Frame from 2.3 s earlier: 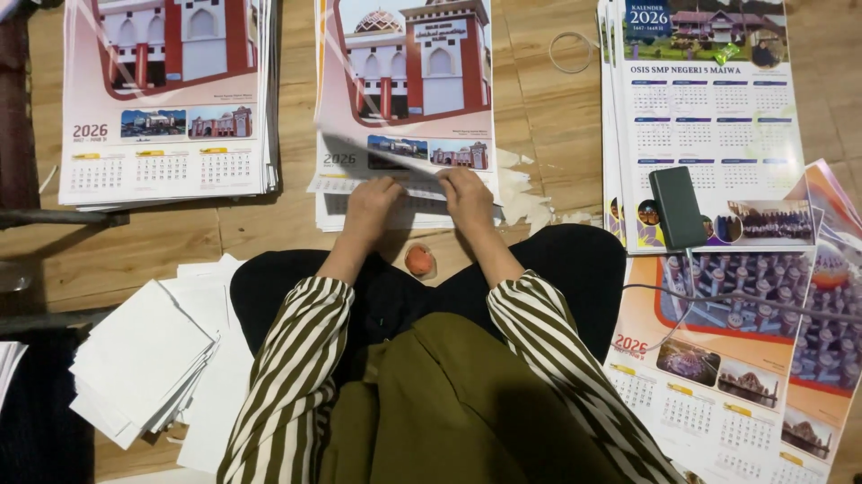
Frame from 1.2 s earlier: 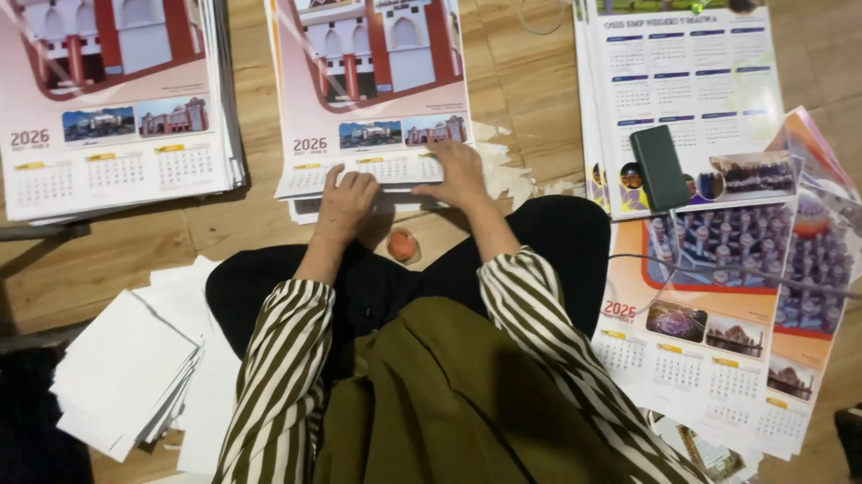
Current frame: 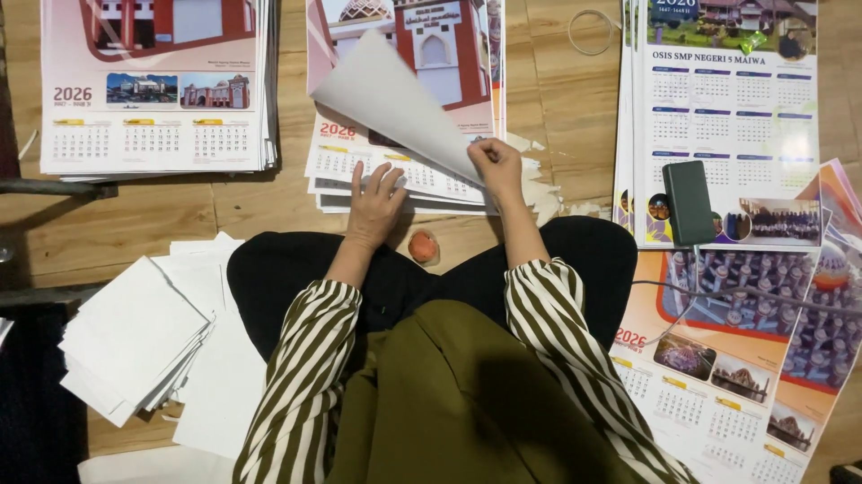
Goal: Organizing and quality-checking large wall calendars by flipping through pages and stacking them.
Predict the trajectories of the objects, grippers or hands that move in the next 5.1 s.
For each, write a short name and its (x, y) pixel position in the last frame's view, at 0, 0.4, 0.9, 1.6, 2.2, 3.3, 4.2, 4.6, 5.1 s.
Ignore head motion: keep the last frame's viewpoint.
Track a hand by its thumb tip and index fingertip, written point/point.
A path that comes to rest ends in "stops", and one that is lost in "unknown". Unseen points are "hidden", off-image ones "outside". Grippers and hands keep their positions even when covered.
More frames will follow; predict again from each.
bunch of 2026 calendar sheets with red mosque picture: (408, 94) (434, 85) (427, 83) (429, 82) (430, 79) (436, 87) (451, 72) (450, 74) (447, 85)
right hand: (469, 148)/(471, 147) (482, 152)/(459, 154) (425, 198)/(426, 193) (421, 190)/(430, 183) (423, 177)/(429, 177) (419, 199)/(419, 185) (444, 178)/(444, 177) stops

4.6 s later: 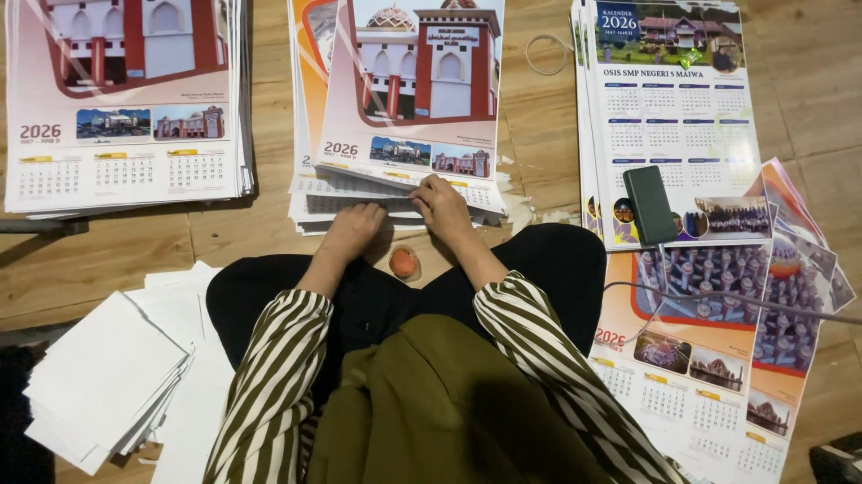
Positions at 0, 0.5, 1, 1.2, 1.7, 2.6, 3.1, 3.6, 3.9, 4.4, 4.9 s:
bunch of 2026 calendar sheets with red mosque picture: (415, 106) (413, 115) (412, 117) (411, 116) (404, 109) (398, 109) (392, 115) (391, 144) (383, 151) (370, 84) (380, 98)
left hand: (375, 215)/(376, 216) (380, 211)/(381, 211) (375, 205)/(378, 202) (377, 209)/(375, 210) (365, 211)/(331, 204) (333, 202)/(344, 208) (354, 205)/(347, 209) (351, 244)/(331, 241) (187, 242)/(250, 219) (281, 162)/(273, 141) (267, 111)/(253, 94)
right hand: (414, 202)/(415, 201) (417, 203)/(416, 202) (418, 194)/(416, 193) (422, 186)/(423, 184) (430, 175)/(430, 172) (425, 171)/(416, 173) (378, 236)/(376, 214) (471, 160)/(465, 173) (456, 199)/(462, 182) (455, 162)/(456, 150) (461, 128)/(471, 120)

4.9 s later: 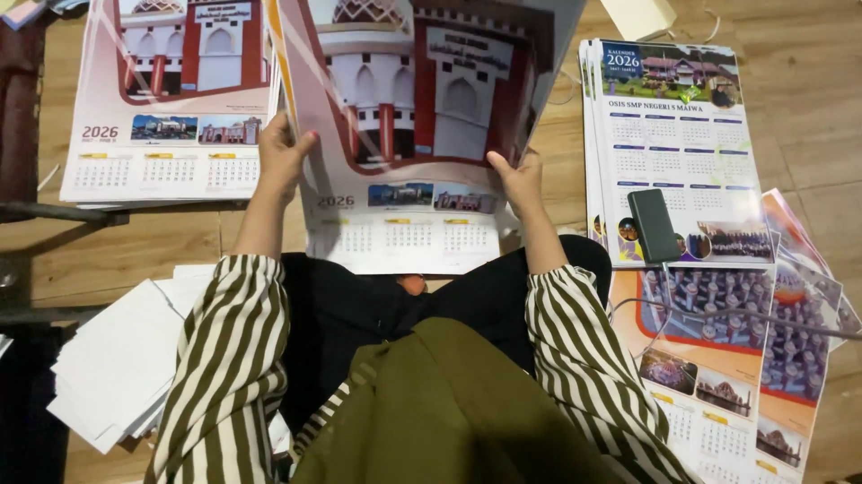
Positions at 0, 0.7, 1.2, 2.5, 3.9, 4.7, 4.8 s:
bunch of 2026 calendar sheets with red mosque picture: (415, 128) (426, 88) (429, 100) (412, 182) (215, 107) (198, 96) (195, 88)
left hand: (316, 134)/(307, 119) (312, 81)/(280, 37) (346, 205)/(331, 189) (384, 235)/(373, 239) (212, 197)/(194, 209) (229, 168)/(246, 174) (232, 164)/(248, 170)
right hand: (486, 157)/(494, 150) (528, 116)/(537, 100) (483, 207)/(489, 203) (478, 223)/(486, 203) (489, 185)/(483, 185) (445, 212)/(451, 197) (447, 217)/(450, 204)

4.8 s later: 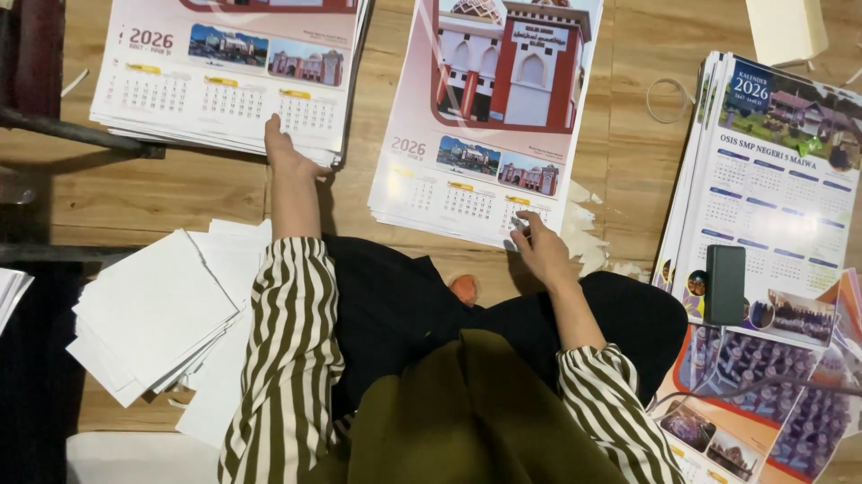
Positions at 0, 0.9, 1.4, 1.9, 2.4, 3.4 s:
bunch of 2026 calendar sheets with red mosque picture: (246, 13) (236, 42) (242, 18) (249, 8) stops
left hand: (277, 115)/(292, 119) (336, 154)/(311, 117) (278, 171)/(307, 122) (305, 166)/(304, 135) (469, 274)/(460, 257) (436, 245)/(433, 243)
right hand: (515, 234)/(521, 217) (511, 234)/(518, 213) (508, 241)/(515, 223) (514, 246)/(522, 223) (479, 287)/(491, 272) (497, 263)/(498, 258)

